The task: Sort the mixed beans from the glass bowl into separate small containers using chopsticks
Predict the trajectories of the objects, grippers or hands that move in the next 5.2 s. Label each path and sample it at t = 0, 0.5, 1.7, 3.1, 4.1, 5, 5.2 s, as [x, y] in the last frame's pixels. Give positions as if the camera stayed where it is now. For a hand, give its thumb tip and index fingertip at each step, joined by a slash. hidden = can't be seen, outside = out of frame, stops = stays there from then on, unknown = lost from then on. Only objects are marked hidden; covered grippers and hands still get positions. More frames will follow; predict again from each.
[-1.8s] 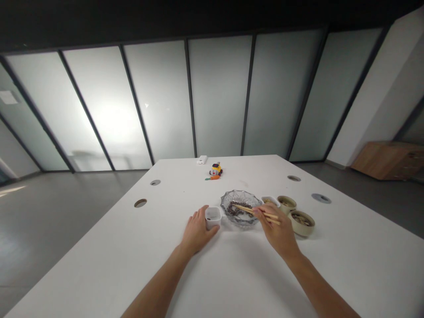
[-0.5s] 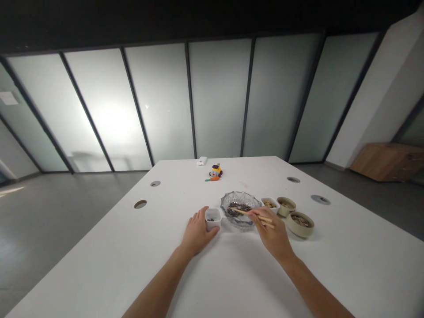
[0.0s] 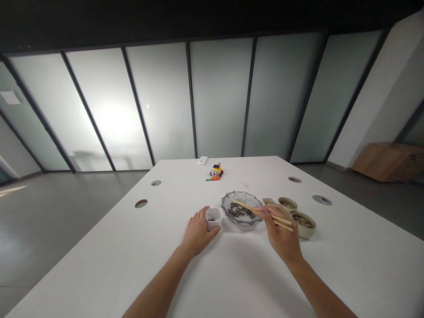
right hand: [261, 210]/[256, 213] [262, 211]/[258, 215] [254, 213]/[252, 216] stops

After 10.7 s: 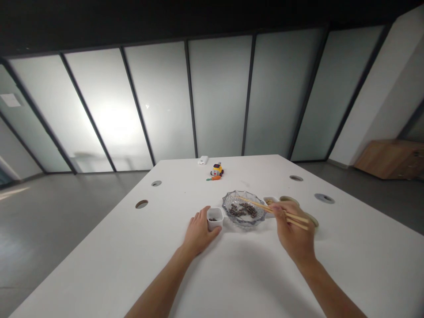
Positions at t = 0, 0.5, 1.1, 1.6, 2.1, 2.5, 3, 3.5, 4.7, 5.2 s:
pair of wooden chopsticks: [272, 210] [262, 213] [262, 213] stops
right hand: [273, 206]/[269, 210] [259, 211]/[256, 213] [265, 208]/[259, 212] [265, 209]/[262, 212] [262, 209]/[262, 216] [260, 209]/[262, 216] [263, 208]/[264, 217] [262, 209]/[264, 217] [262, 209]/[260, 213] [259, 210]/[259, 215]

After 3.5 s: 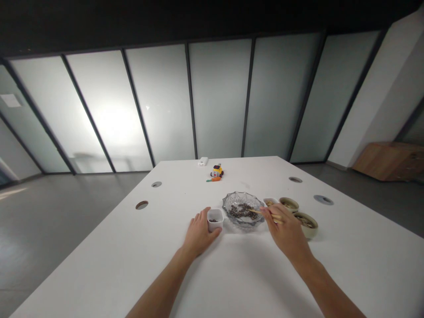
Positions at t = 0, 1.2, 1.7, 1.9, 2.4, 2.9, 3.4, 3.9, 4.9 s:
pair of wooden chopsticks: [266, 215] [266, 213] [265, 215] [265, 214] [263, 215] [261, 216] [258, 218] [259, 217] [250, 231]
right hand: [262, 210]/[264, 219] [262, 211]/[261, 214] [260, 211]/[259, 216] [260, 211]/[260, 216] [258, 213]/[256, 217] [257, 213]/[256, 220] [253, 215]/[252, 221] [254, 214]/[253, 220] [248, 228]/[244, 232]

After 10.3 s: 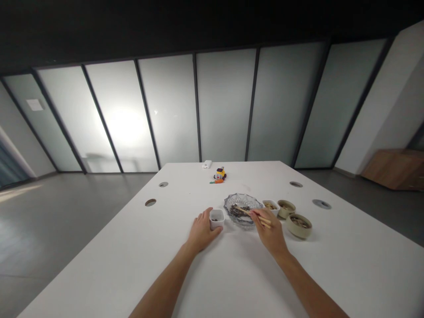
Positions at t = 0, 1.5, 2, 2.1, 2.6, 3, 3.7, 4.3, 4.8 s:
pair of wooden chopsticks: [252, 215] [256, 217] [250, 222] [255, 222] [254, 213] [255, 214] [253, 216] [247, 190] [251, 189]
right hand: [252, 214]/[250, 215] [255, 213]/[250, 216] [254, 217]/[249, 222] [257, 216]/[252, 220] [254, 211]/[251, 213] [254, 213]/[251, 214] [252, 213]/[248, 213] [242, 185]/[243, 192] [246, 182]/[248, 191]

